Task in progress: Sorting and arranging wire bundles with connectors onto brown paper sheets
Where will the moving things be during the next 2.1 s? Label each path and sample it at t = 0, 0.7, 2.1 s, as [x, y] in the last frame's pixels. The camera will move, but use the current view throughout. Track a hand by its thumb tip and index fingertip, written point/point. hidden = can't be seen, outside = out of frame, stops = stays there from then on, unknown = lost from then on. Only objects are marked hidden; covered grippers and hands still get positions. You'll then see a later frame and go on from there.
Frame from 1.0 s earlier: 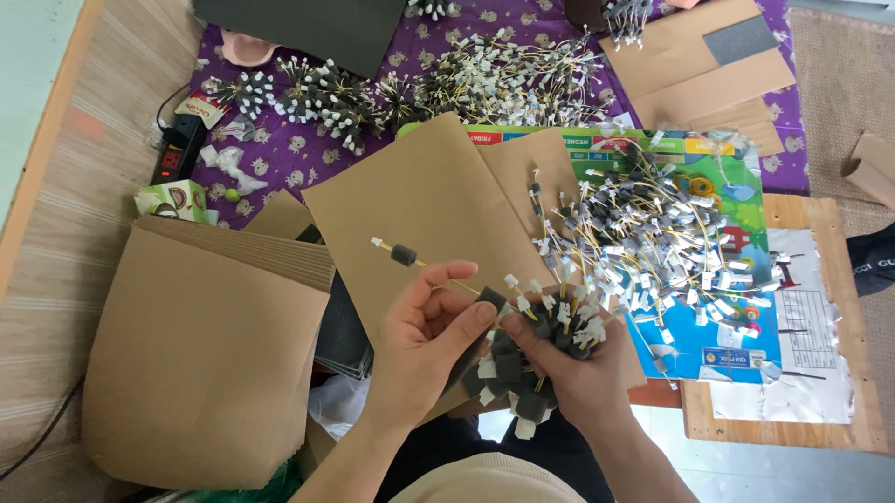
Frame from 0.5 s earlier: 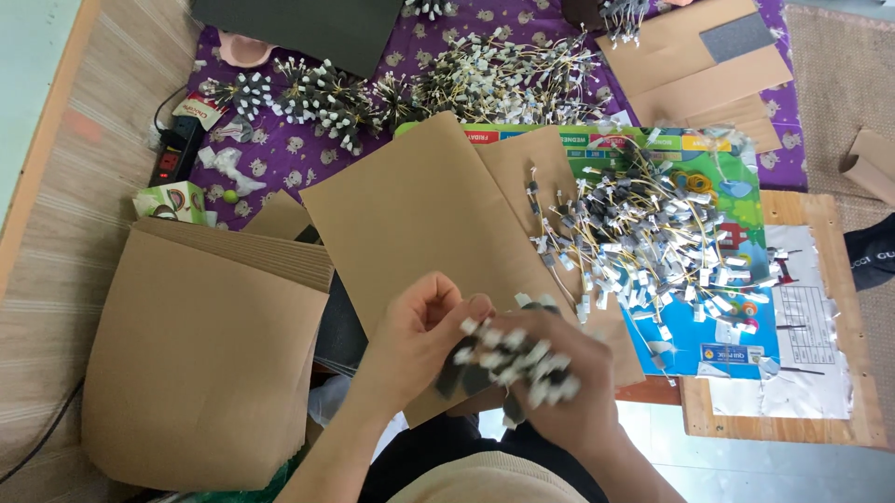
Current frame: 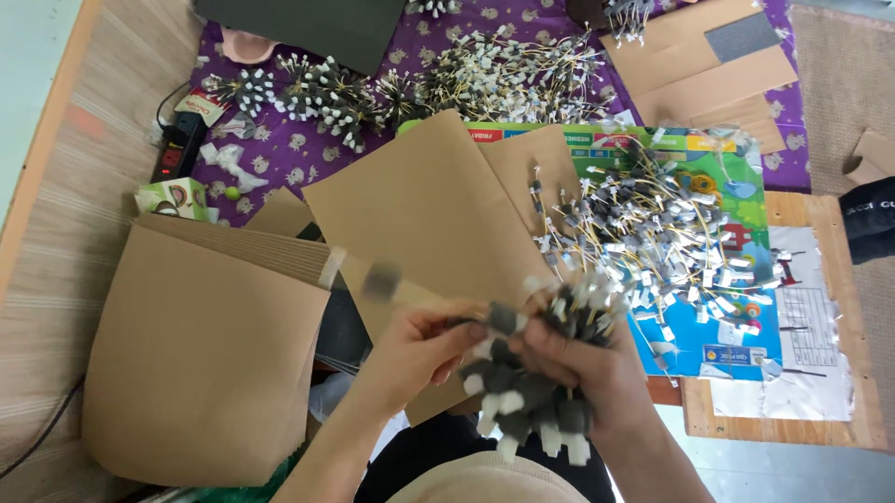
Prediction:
left hand: [483, 329]/[500, 316] [490, 328]/[495, 298] [481, 340]/[492, 342]

